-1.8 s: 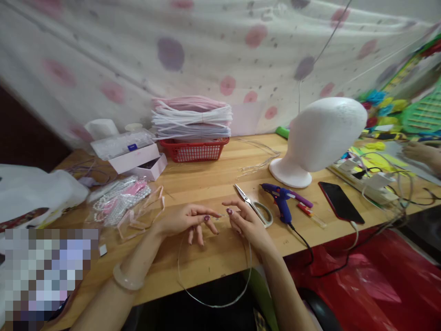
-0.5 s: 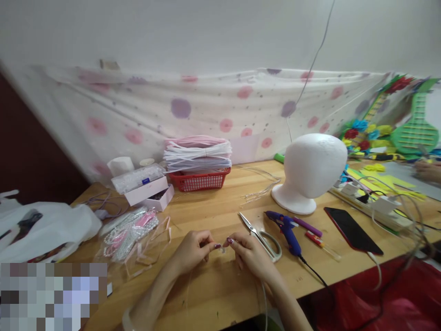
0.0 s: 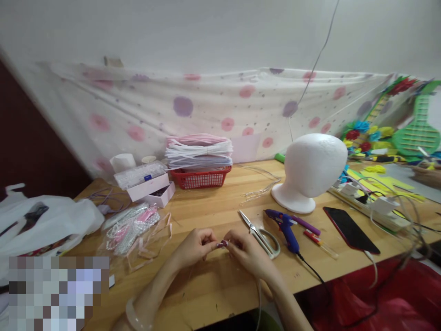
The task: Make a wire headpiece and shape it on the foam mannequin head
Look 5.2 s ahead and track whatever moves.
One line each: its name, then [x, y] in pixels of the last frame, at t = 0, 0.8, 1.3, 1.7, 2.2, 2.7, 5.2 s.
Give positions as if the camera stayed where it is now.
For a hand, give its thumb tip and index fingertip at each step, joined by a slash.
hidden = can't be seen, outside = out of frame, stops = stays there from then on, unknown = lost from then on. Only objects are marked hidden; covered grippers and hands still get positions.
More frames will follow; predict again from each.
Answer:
silver wire hoop: [222, 292] [222, 296] [221, 302] [219, 298] [203, 294] [207, 301] [212, 280]
left hand: [211, 243]/[202, 249] [208, 243]/[206, 246] [210, 247]/[209, 250] [206, 245]/[205, 246] [190, 241]/[199, 243] [201, 246]/[198, 245] [174, 267]/[176, 250]
right hand: [212, 243]/[213, 250] [218, 240]/[214, 232] [216, 244]/[217, 250] [217, 244]/[216, 246] [210, 254]/[209, 251] [217, 252]/[212, 244] [222, 247]/[220, 246]

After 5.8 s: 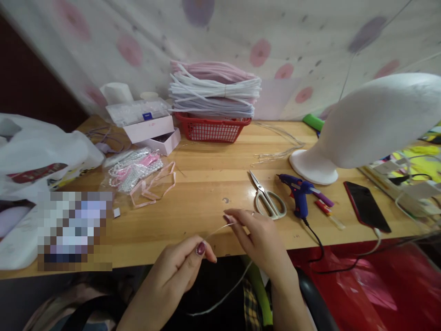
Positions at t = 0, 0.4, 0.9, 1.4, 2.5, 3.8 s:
silver wire hoop: [212, 268] [209, 290] [215, 288] [214, 271] [206, 272] [212, 249]
left hand: [193, 240]/[197, 263] [196, 252]/[201, 276] [200, 261]/[207, 286] [186, 244]/[195, 269] [177, 224]/[204, 208] [172, 210]/[188, 197]
right hand: [218, 219]/[213, 215] [212, 231]/[211, 224] [228, 224]/[224, 205] [231, 219]/[226, 210] [223, 224]/[216, 233] [224, 215]/[220, 213]

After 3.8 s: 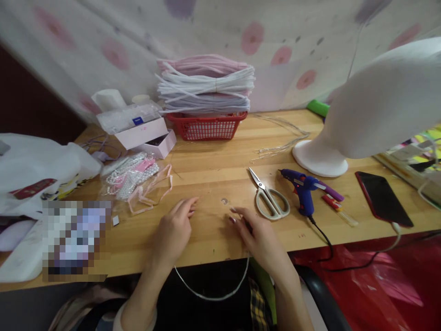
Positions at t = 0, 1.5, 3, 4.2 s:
silver wire hoop: [211, 253] [222, 254] [216, 254] [214, 225]
left hand: [170, 214]/[185, 200] [183, 209]/[184, 207] [194, 214]/[207, 208] [169, 198]/[174, 198]
right hand: [223, 217]/[219, 214] [225, 209]/[229, 219] [212, 208]/[213, 211] [232, 204]/[230, 214]

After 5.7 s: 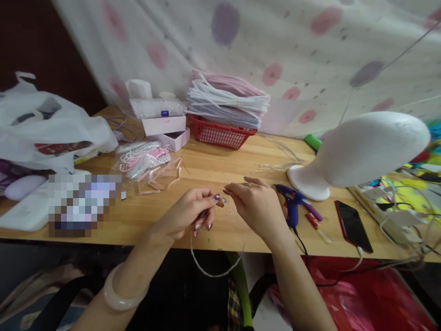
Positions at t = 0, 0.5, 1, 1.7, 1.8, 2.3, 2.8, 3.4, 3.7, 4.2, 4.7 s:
silver wire hoop: [218, 235] [215, 233] [213, 224] [215, 204] [215, 203] [214, 201] [213, 200] [212, 202] [212, 202] [210, 200] [214, 204]
left hand: [210, 200]/[210, 206] [211, 194]/[210, 203] [199, 188]/[201, 195] [179, 173]/[176, 177] [177, 173]/[175, 178] [180, 173]/[177, 175] [179, 177]/[178, 179] [169, 177]/[170, 177] [174, 175]/[173, 180] [176, 179]/[180, 179] [196, 204]/[194, 197]
right hand: [219, 191]/[215, 194] [216, 192]/[211, 193] [217, 184]/[217, 190] [231, 185]/[228, 192] [231, 188]/[228, 191] [231, 193]/[228, 192] [230, 195]/[228, 193] [233, 193]/[230, 193] [230, 198]/[229, 197] [229, 196]/[224, 197] [224, 184]/[218, 185]

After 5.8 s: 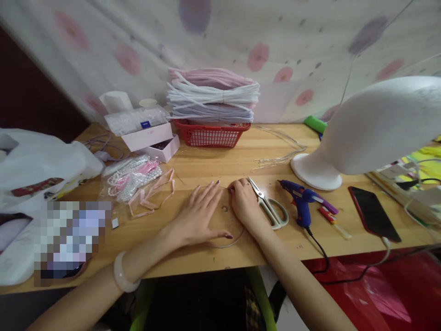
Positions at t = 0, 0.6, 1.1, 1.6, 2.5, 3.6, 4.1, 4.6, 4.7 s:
silver wire hoop: [217, 216] [213, 220] [215, 226] [221, 210] [221, 210] [217, 203] stops
short thin wire piece: [179, 178] [179, 178] hidden hidden [215, 158] [225, 178] [233, 170] [227, 168] [226, 169]
left hand: [220, 240]/[212, 196] [225, 225]/[215, 193] [186, 167]/[189, 162] [175, 163]/[171, 157] [178, 167]/[179, 168] [198, 178]/[196, 181] [211, 172]/[211, 181] [204, 171]/[208, 178] [203, 171]/[208, 178]
right hand: [223, 190]/[217, 192] [220, 195]/[214, 193] [224, 220]/[223, 218] [210, 234]/[216, 226] [222, 209]/[224, 208] [230, 179]/[228, 183] [232, 180]/[229, 183] [227, 180]/[225, 184] [227, 180]/[225, 184]

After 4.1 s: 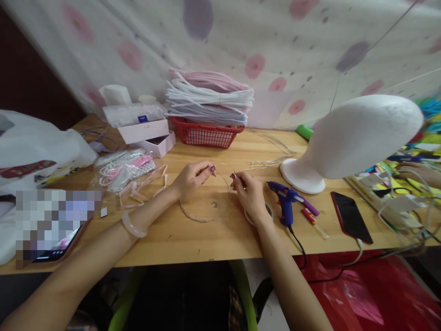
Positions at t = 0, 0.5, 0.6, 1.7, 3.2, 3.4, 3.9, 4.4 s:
short thin wire piece: [222, 167] [217, 166] [217, 166] [228, 169] [217, 177] [216, 176] [216, 177] [225, 177]
blue hot glue gun: [285, 197] [285, 197] [285, 197] [285, 197] [285, 197] [285, 197] [284, 200] [278, 208]
left hand: [202, 168]/[202, 177] [195, 167]/[199, 174] [195, 166]/[199, 173] [214, 168]/[217, 168] [207, 169]/[210, 171] [206, 170]/[209, 171] [206, 169]/[208, 171] [209, 170]/[212, 171]
right hand: [222, 178]/[219, 181] [218, 178]/[215, 182] [217, 178]/[215, 182] [219, 179]/[218, 185] [253, 217]/[248, 215] [277, 221]/[273, 229] [263, 193]/[266, 196] [253, 205]/[254, 211]

